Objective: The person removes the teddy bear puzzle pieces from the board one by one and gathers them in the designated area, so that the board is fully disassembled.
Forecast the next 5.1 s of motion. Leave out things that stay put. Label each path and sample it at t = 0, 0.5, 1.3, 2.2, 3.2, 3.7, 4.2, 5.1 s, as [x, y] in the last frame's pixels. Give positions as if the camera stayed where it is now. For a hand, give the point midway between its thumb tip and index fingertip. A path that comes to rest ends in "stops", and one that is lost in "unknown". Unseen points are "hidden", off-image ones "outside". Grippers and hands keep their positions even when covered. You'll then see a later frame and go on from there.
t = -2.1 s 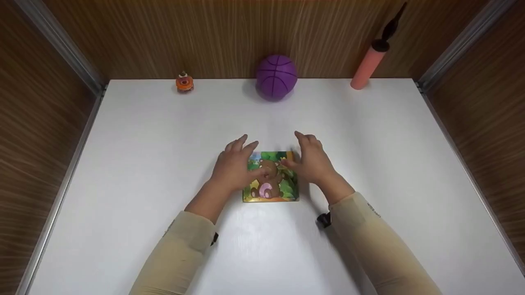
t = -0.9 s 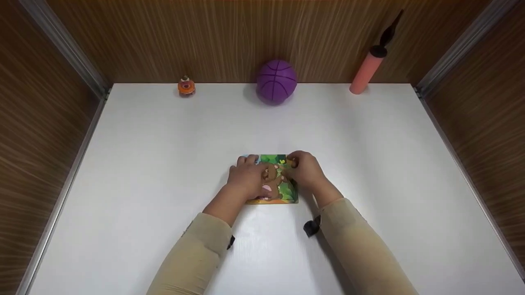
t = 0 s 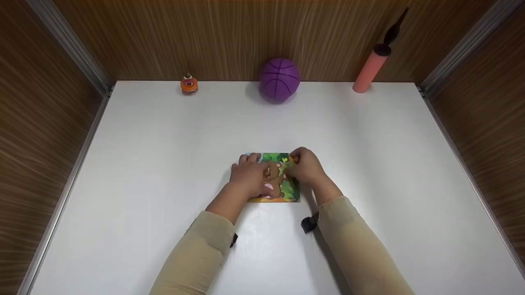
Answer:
corner puzzle piece with yellow flower: [287, 159] [287, 159] [295, 153] [308, 145] stops
left hand: [279, 177] [279, 177] [278, 175] [278, 178] [277, 175] [278, 177] [277, 177] [270, 170]
right hand: [293, 161] [294, 158] [304, 151] [317, 144] [319, 143] [321, 141] [307, 145] [280, 163]

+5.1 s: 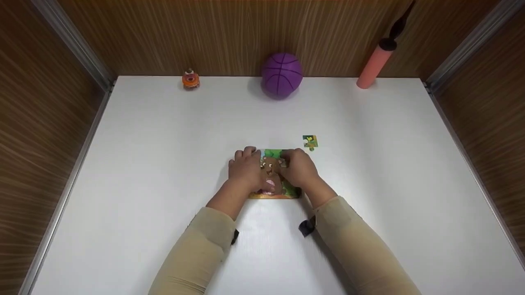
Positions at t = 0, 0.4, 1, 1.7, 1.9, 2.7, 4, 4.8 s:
green and brown edge puzzle piece with bear's forehead: [273, 155] [273, 155] [273, 154] [306, 144] [316, 141] [335, 138] stops
right hand: [282, 160] [283, 160] [283, 156] [314, 142] [324, 139] [343, 136] [343, 138] [302, 145]

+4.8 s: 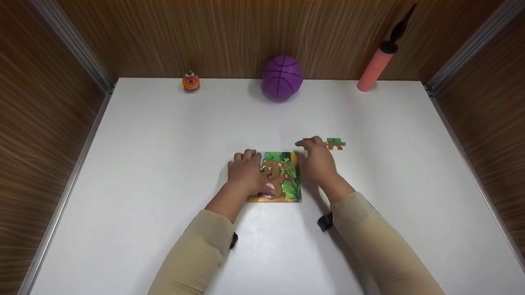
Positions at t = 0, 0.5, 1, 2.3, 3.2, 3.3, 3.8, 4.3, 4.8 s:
corner puzzle piece with blue sky: hidden [261, 158] [261, 158] [261, 157] [315, 140] [321, 139] [349, 137] [360, 140] [358, 142]
left hand: [272, 169] [271, 169] [271, 169] [262, 165] stops
right hand: [302, 148] [270, 164] [269, 164] [273, 159] [327, 143] [334, 142] [360, 139] [371, 141] [369, 143]

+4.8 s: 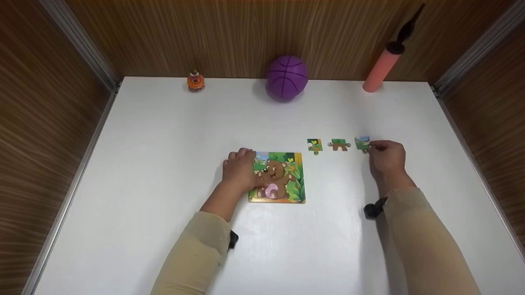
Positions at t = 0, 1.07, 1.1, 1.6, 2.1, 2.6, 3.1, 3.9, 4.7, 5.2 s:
edge puzzle piece with bear paw and leaves: [294, 176] [294, 176] [294, 176] [294, 176] [294, 176] [294, 176] [294, 176] [294, 174] [300, 172] [338, 158]
left hand: [266, 166] [266, 166] [266, 166] [266, 166] [266, 165] [268, 164] [281, 175] stops
right hand: [375, 144] [371, 141] [370, 141] [339, 146] [306, 166] [300, 174] [300, 174] [300, 174] [313, 171] [350, 157]

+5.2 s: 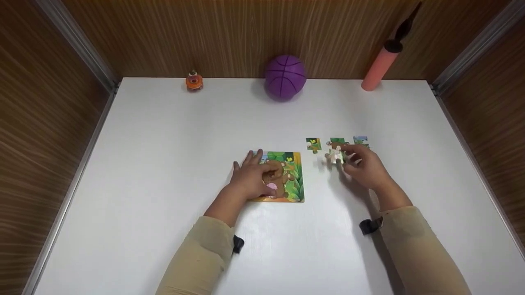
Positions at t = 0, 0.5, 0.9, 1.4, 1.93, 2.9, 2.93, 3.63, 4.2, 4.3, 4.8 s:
edge puzzle piece with bear paw and leaves: [336, 157] [367, 149] [383, 144] stops
right hand: [348, 155] [379, 147] [392, 140] [396, 137] [397, 137] [374, 137] [371, 138] [311, 157] [284, 175] stops

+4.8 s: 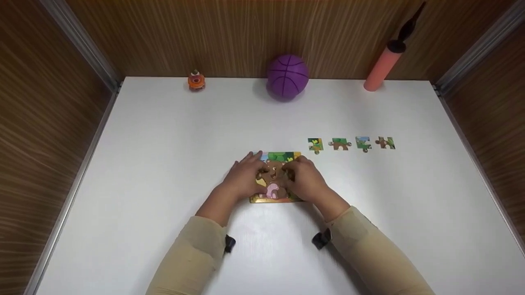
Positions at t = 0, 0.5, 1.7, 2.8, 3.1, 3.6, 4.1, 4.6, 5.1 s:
brown puzzle piece with bear's body: [277, 175] [277, 174] [315, 170] stops
right hand: [287, 173] [285, 173] [327, 168] [329, 169] [324, 166] [291, 174] [277, 179] [278, 174] [285, 169]

